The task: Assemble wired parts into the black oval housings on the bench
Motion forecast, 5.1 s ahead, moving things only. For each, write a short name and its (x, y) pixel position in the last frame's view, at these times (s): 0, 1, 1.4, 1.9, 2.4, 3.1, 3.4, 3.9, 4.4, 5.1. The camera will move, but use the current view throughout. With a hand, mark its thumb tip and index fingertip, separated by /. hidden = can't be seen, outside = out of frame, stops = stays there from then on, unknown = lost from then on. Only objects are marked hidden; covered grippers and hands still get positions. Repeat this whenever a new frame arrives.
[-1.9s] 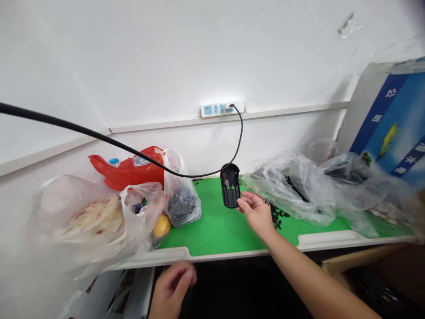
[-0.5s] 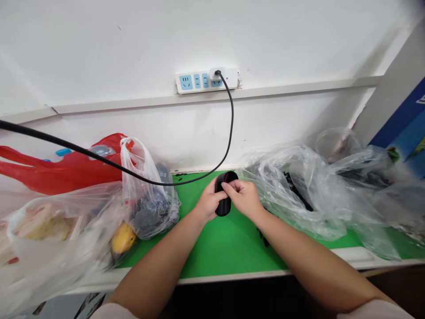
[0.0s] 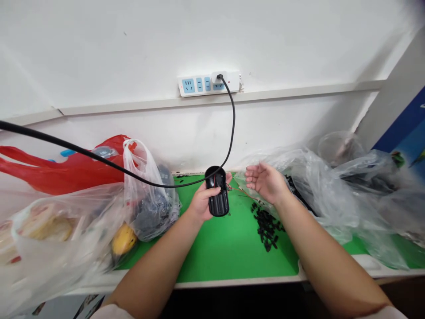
black oval housing: (217, 191) (217, 191) (217, 190) (218, 191) (220, 193) (221, 193) (220, 193) (224, 193) stops
left hand: (222, 190)/(224, 174) (223, 189)/(222, 174) (223, 189)/(221, 175) (228, 191)/(222, 179) (226, 188)/(220, 178) (226, 191)/(221, 178) (226, 190)/(220, 178) (226, 201)/(221, 178) (228, 202)/(222, 177) (229, 203)/(223, 177)
right hand: (257, 164)/(248, 170) (232, 187)/(230, 183) (231, 188)/(227, 182) (233, 191)/(229, 184) (230, 191)/(229, 185) (229, 191)/(228, 186) (227, 190)/(227, 187) (234, 190)/(230, 190) stops

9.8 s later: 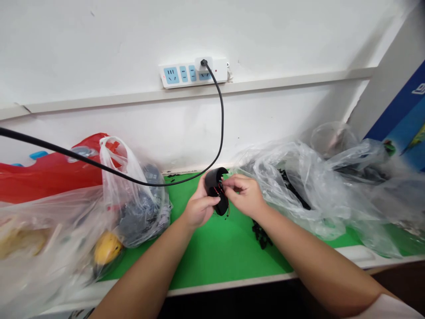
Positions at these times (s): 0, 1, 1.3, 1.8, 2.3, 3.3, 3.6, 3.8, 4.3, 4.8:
left hand: (220, 200)/(215, 173) (221, 200)/(215, 172) (221, 200)/(215, 173) (221, 200)/(215, 173) (222, 200)/(216, 174) (222, 201)/(216, 173) (221, 200)/(216, 173) (220, 199)/(215, 173) (213, 192)/(212, 174) (211, 190)/(214, 176)

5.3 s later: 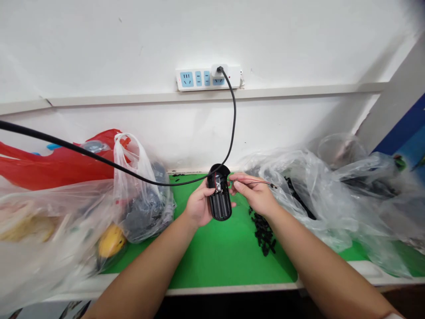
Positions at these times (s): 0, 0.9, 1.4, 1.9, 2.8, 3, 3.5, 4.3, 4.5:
black oval housing: (219, 192) (220, 195) (221, 196) (221, 196) (215, 194) (215, 195) (213, 194) (221, 200) (219, 201)
left hand: (216, 191)/(220, 177) (219, 194)/(220, 176) (221, 194)/(222, 176) (219, 194)/(221, 177) (213, 185)/(217, 177) (212, 184)/(216, 178) (215, 184)/(215, 178) (230, 198)/(229, 189) (229, 198)/(227, 188)
right hand: (235, 185)/(229, 180) (230, 188)/(225, 185) (229, 193)/(222, 186) (230, 193)/(221, 185) (226, 198)/(219, 190) (224, 198)/(218, 192) (223, 201)/(216, 192) (230, 192)/(228, 177) (230, 192)/(225, 187)

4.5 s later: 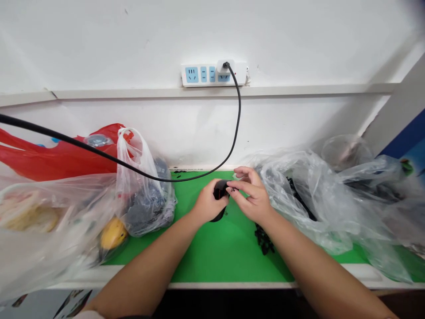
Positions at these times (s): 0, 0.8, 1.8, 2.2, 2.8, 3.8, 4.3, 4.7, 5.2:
black oval housing: (220, 198) (212, 191) (214, 196) (214, 198) (216, 198) stops
small circuit board with red and black wires: hidden (212, 188) (214, 192) (215, 193) (218, 194) stops
small black plastic clip: hidden hidden (248, 205) (234, 189) (230, 192) (229, 194) stops
left hand: (230, 196)/(229, 186) (220, 184)/(215, 179) (221, 190)/(221, 181) (221, 190)/(219, 179) (225, 190)/(217, 180) (227, 193)/(218, 174) stops
right hand: (232, 190)/(227, 185) (247, 187)/(236, 179) (252, 208)/(249, 210) (236, 195)/(231, 186) (232, 192)/(230, 188) (231, 194)/(230, 191) stops

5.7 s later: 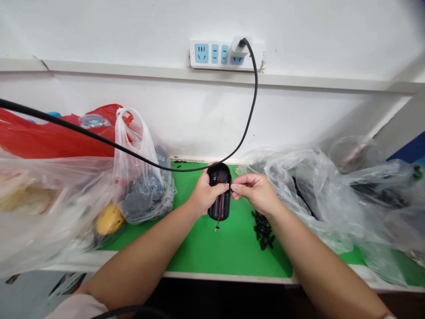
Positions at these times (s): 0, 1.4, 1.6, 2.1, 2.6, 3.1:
black oval housing: (219, 191) (217, 191) (221, 196) (235, 197) (238, 193) (238, 192)
small circuit board with red and black wires: (222, 188) (220, 187) (225, 191) (237, 202) (237, 199) (234, 198)
left hand: (230, 186)/(221, 169) (227, 184)/(220, 173) (231, 188)/(230, 180) (246, 218)/(246, 196) (246, 210)/(243, 184) (244, 206)/(238, 181)
right hand: (232, 188)/(232, 186) (227, 188)/(222, 188) (244, 171)/(235, 164) (246, 183)/(235, 171) (254, 191)/(241, 173) (253, 197)/(237, 175)

